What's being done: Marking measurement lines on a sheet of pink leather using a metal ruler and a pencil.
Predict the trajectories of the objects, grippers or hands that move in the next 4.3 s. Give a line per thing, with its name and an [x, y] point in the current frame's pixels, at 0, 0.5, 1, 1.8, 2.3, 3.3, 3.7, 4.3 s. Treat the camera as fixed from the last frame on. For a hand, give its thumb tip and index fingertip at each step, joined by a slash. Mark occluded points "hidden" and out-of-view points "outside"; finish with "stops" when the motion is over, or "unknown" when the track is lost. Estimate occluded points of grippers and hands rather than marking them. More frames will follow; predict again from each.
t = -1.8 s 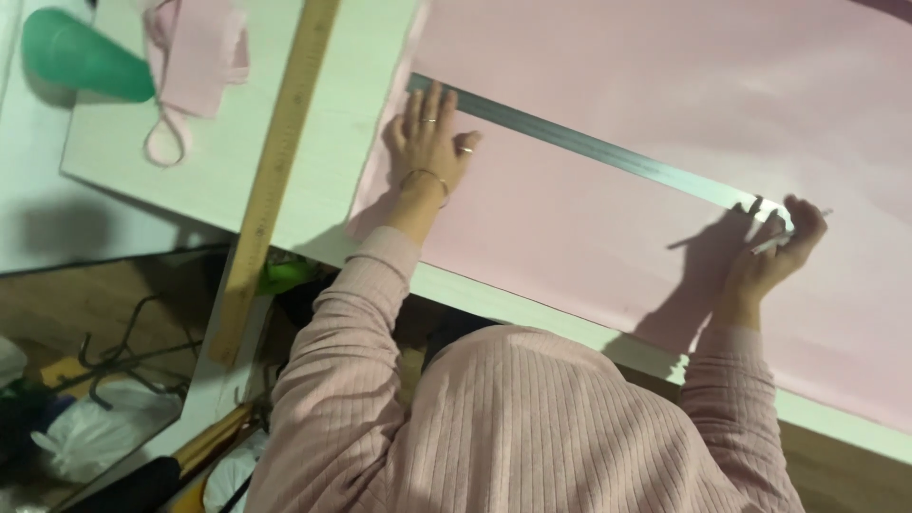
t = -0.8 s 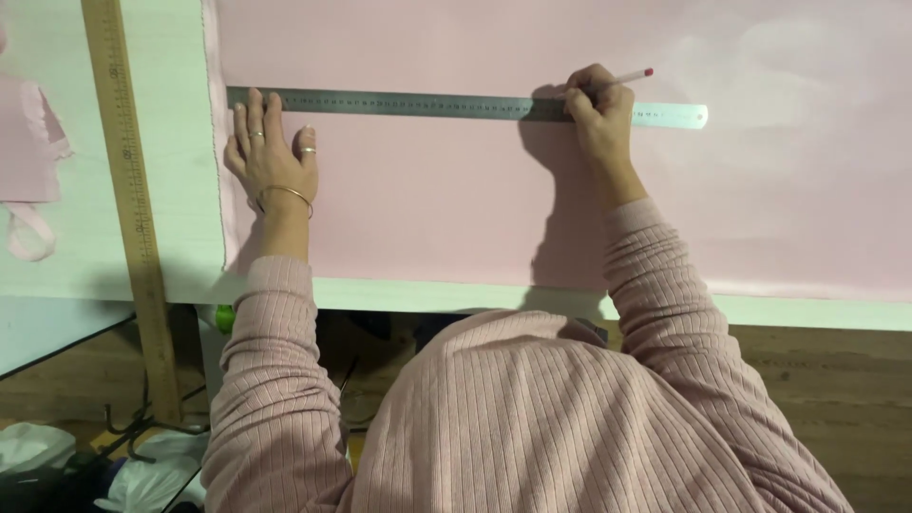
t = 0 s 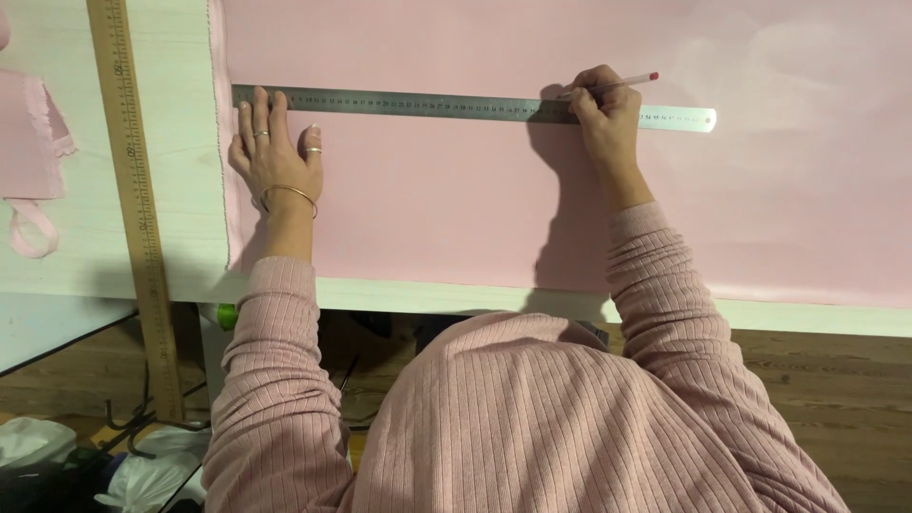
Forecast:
metal ruler: [475, 108] [469, 104] [478, 74] [456, 21] [453, 21] [461, 8] stops
white pencil with red end: [611, 86] [620, 110] [647, 85] [654, 25] [652, 29] outside outside outside
left hand: [315, 130]/[276, 95] [311, 134]/[273, 98] [324, 93]/[288, 59] [304, 61]/[266, 19] [313, 53]/[261, 12] [301, 33]/outside stops
right hand: [578, 90]/[571, 91] [604, 98]/[604, 76] [629, 89]/[634, 69] [634, 28]/[644, 8] [633, 26]/[643, 4] outside outside outside

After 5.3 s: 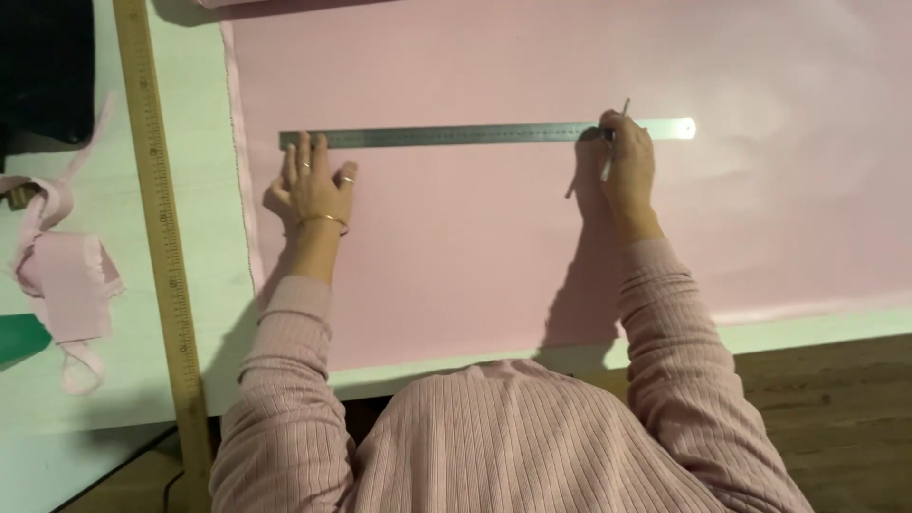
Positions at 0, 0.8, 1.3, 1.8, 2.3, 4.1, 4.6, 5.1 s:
metal ruler: [487, 134] [488, 224] [499, 224] [497, 225] [496, 226] hidden hidden hidden
white pencil with red end: [617, 135] hidden hidden hidden hidden [549, 369] [554, 359] [578, 357]
left hand: [353, 165]/[321, 133] [487, 126]/[456, 66] [490, 147]/[475, 89] stops
right hand: [604, 136]/[605, 121] [512, 409]/[518, 398] [506, 407]/[505, 400] [504, 403]/[498, 396] [508, 406]/[499, 399] [540, 354]/[537, 343] [541, 343]/[541, 344] [560, 347]/[559, 342]

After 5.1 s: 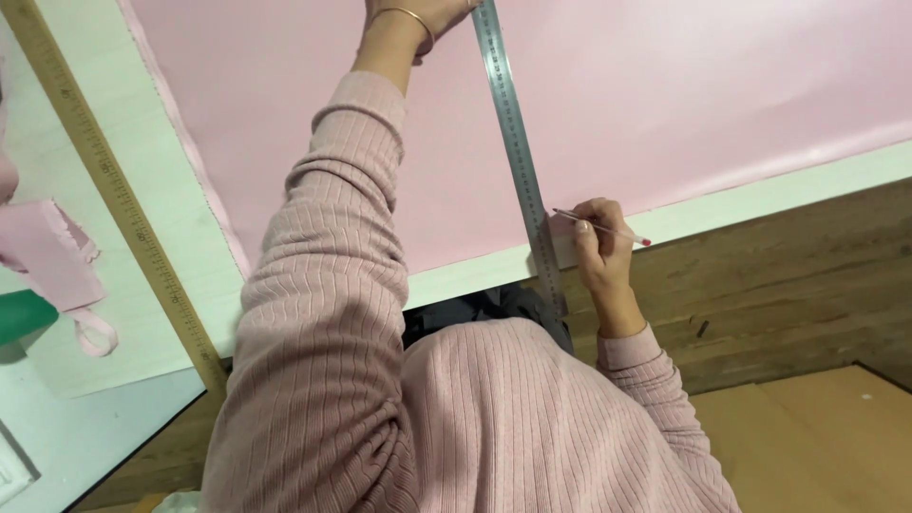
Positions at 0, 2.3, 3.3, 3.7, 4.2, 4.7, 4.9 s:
metal ruler: hidden hidden hidden [521, 97] [506, 49] [512, 53] [512, 88]
white pencil with red end: [601, 227] [590, 238] [586, 207] [551, 53] outside [547, 55] [563, 151]
right hand: [580, 220]/[579, 214] [574, 219]/[572, 223] [573, 199]/[571, 203] [534, 64]/[538, 63] outside outside [541, 174]/[546, 153]

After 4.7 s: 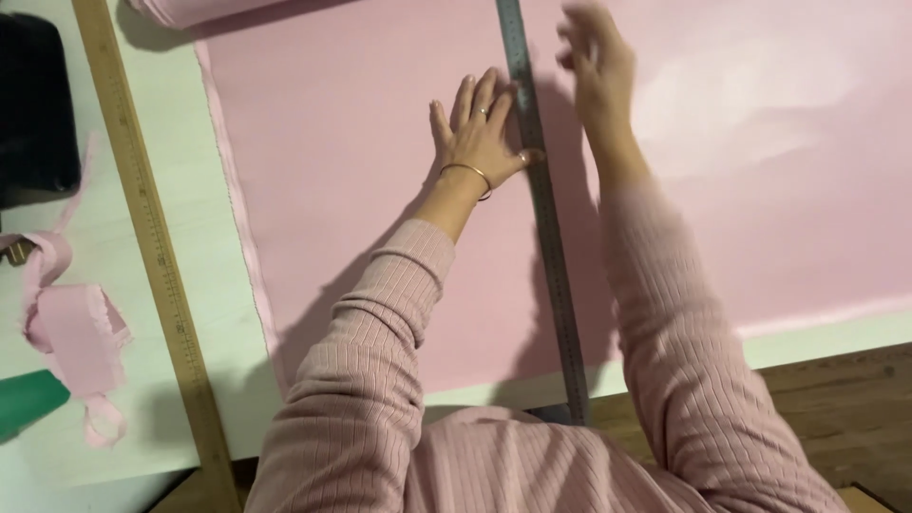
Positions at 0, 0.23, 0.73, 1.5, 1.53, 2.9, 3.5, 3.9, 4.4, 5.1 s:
metal ruler: [542, 192] [540, 224] [547, 237] [659, 242] [667, 240] [617, 92] [611, 95] [625, 85] [641, 90] [655, 83]
white pencil with red end: [575, 205] [583, 285] [711, 373] [729, 226] [734, 225] [741, 61] [733, 67] [750, 60] [826, 108] [887, 5]
left hand: [533, 162]/[509, 87] [533, 163]/[504, 89] [512, 190]/[478, 137] [511, 274]/[488, 227] [510, 267]/[488, 220] [478, 174]/[448, 139] [475, 178]/[442, 143] [483, 171]/[450, 136] [487, 168]/[454, 132] [489, 168]/[456, 130]
right hand: [573, 37]/[564, 30] [560, 303]/[567, 286] [673, 387]/[680, 369] [704, 246]/[706, 230] [705, 240]/[705, 220] [711, 79]/[724, 57] [701, 85]/[721, 67] [717, 71]/[733, 50] [831, 73]/[837, 43] [839, 24]/[835, 23]

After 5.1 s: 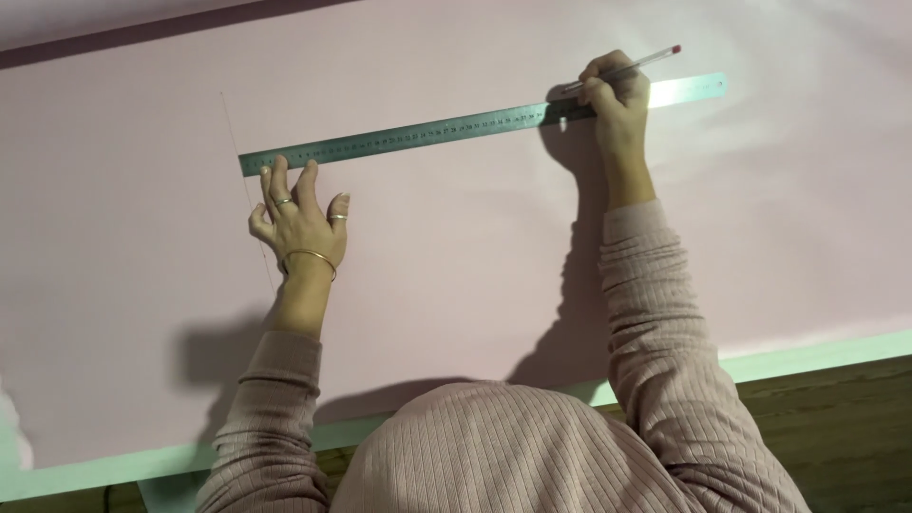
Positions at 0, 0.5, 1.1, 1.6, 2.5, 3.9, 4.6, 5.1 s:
metal ruler: [482, 124] [486, 128] [490, 128] [479, 129] [448, 209] [428, 211] [427, 201] [440, 187]
white pencil with red end: [621, 68] [615, 82] [613, 82] [606, 100] [572, 194] [550, 195] [605, 165] [556, 127]
left hand: [345, 200]/[309, 166] [342, 198]/[309, 165] [343, 197]/[310, 166] [336, 201]/[303, 169] [330, 279]/[295, 249] [320, 284]/[284, 260] [316, 274]/[282, 254] [310, 262]/[289, 248]
right hand: [595, 81]/[592, 80] [592, 93]/[583, 96] [589, 90]/[582, 95] [595, 94]/[589, 86] [549, 187]/[555, 173] [528, 190]/[535, 179] [586, 156]/[577, 143] [532, 143]/[530, 143]

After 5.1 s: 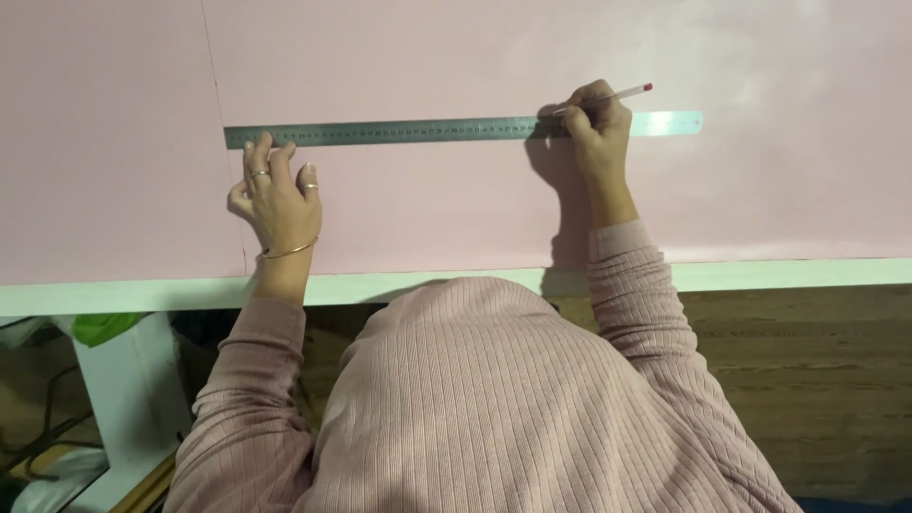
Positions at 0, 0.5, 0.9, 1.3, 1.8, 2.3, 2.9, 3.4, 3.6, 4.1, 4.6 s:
metal ruler: [465, 130] [465, 130] [462, 134] [459, 125] [445, 131] [458, 211] [446, 221] [452, 220] [444, 220] [451, 197] [467, 201]
white pencil with red end: [603, 98] [595, 101] [595, 102] [620, 154] [603, 119] [630, 215] [615, 222] [623, 219] [639, 219] [623, 194] [586, 170]
left hand: [311, 171]/[292, 149] [309, 170]/[291, 148] [309, 173]/[290, 151] [310, 167]/[285, 141] [307, 185]/[286, 156] [322, 245]/[302, 219] [330, 255]/[299, 230] [332, 255]/[300, 230] [331, 256]/[302, 233] [317, 233]/[293, 213] [329, 232]/[311, 214]
right hand: [572, 109]/[571, 108] [568, 108]/[565, 108] [567, 110]/[565, 109] [600, 145]/[604, 130] [573, 136]/[595, 98] [600, 225]/[621, 202] [592, 230]/[601, 209] [600, 224]/[609, 205] [616, 222]/[628, 199] [591, 188]/[591, 177] [560, 183]/[559, 181]

